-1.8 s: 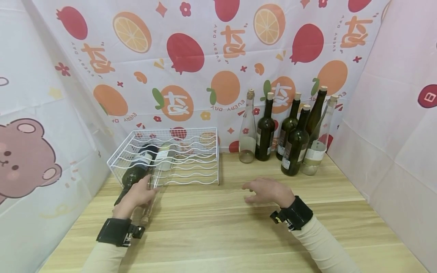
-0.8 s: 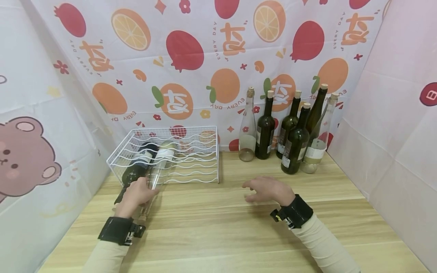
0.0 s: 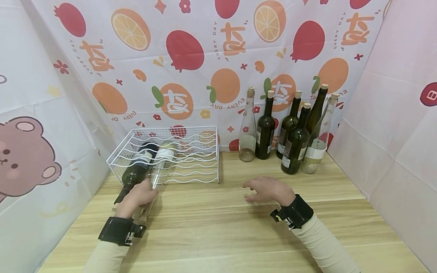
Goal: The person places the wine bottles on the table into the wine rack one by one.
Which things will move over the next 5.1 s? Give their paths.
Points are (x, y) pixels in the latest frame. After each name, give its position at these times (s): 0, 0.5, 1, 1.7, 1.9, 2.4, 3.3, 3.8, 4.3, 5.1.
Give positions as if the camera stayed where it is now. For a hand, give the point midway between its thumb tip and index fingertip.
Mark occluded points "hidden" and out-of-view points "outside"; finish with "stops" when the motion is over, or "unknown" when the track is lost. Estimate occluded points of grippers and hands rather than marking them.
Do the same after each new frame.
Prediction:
left hand: (141, 191) (140, 191) (140, 185) (139, 184) (140, 184) (141, 184) (141, 184) (142, 185) (157, 184) (163, 189)
right hand: (233, 194) (233, 194) (233, 194) (233, 195) (233, 195) (234, 195) (240, 188) (260, 172) (277, 167) (284, 173)

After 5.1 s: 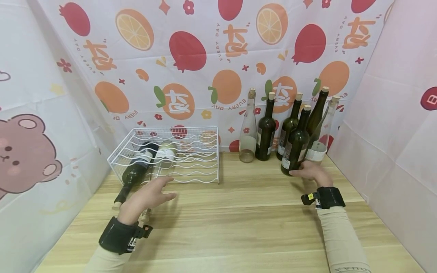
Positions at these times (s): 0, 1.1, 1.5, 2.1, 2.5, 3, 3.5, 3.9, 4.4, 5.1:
dark green wine bottle with label: (296, 146) (289, 142) (289, 143) (286, 146) (274, 149) (260, 167) (251, 180) (243, 190) (238, 198) (232, 208)
right hand: (284, 174) (274, 157) (274, 158) (272, 162) (267, 166) (259, 179) (254, 184) (250, 190) (247, 197) (242, 206)

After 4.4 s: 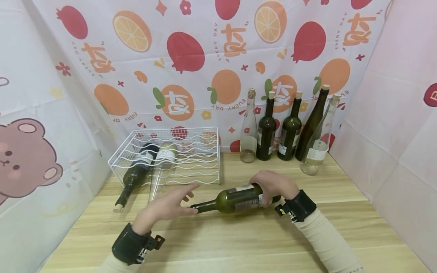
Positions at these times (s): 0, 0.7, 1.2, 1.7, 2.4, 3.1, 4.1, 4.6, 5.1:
dark green wine bottle with label: (238, 199) (231, 209) (226, 212) (222, 213) (208, 202) (187, 190) (185, 182) (189, 178) (185, 172)
left hand: (188, 198) (205, 209) (209, 210) (208, 213) (193, 202) (173, 189) (168, 182) (174, 179) (171, 174)
right hand: (248, 197) (243, 207) (237, 212) (231, 214) (233, 195) stops

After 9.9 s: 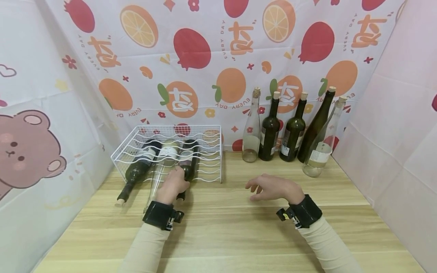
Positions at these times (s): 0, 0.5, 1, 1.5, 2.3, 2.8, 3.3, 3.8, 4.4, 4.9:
left hand: (171, 177) (173, 176) (174, 175) (174, 174) (172, 172) (171, 173) (171, 174) (173, 174) (188, 171) (195, 176)
right hand: (237, 196) (237, 196) (237, 196) (237, 196) (238, 196) (241, 192) (247, 187) (258, 179) (287, 169) (307, 172)

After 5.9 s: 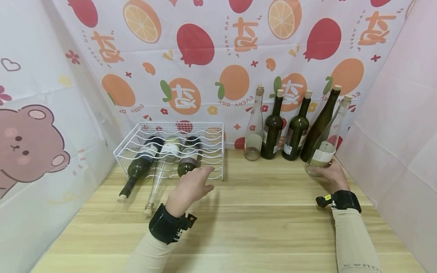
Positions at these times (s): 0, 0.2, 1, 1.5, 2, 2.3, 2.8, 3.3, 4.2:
clear glass wine bottle with white and gold label: (328, 141) (328, 140) (330, 142) (314, 145) (291, 149) (282, 154) (274, 163) (266, 170) (262, 177)
left hand: (202, 180) (203, 180) (202, 179) (202, 179) (202, 178) (205, 174) (206, 174) (206, 170) (208, 170)
right hand: (305, 162) (307, 158) (308, 159) (300, 165) (290, 169) (287, 171) (282, 173) (277, 178) (274, 182)

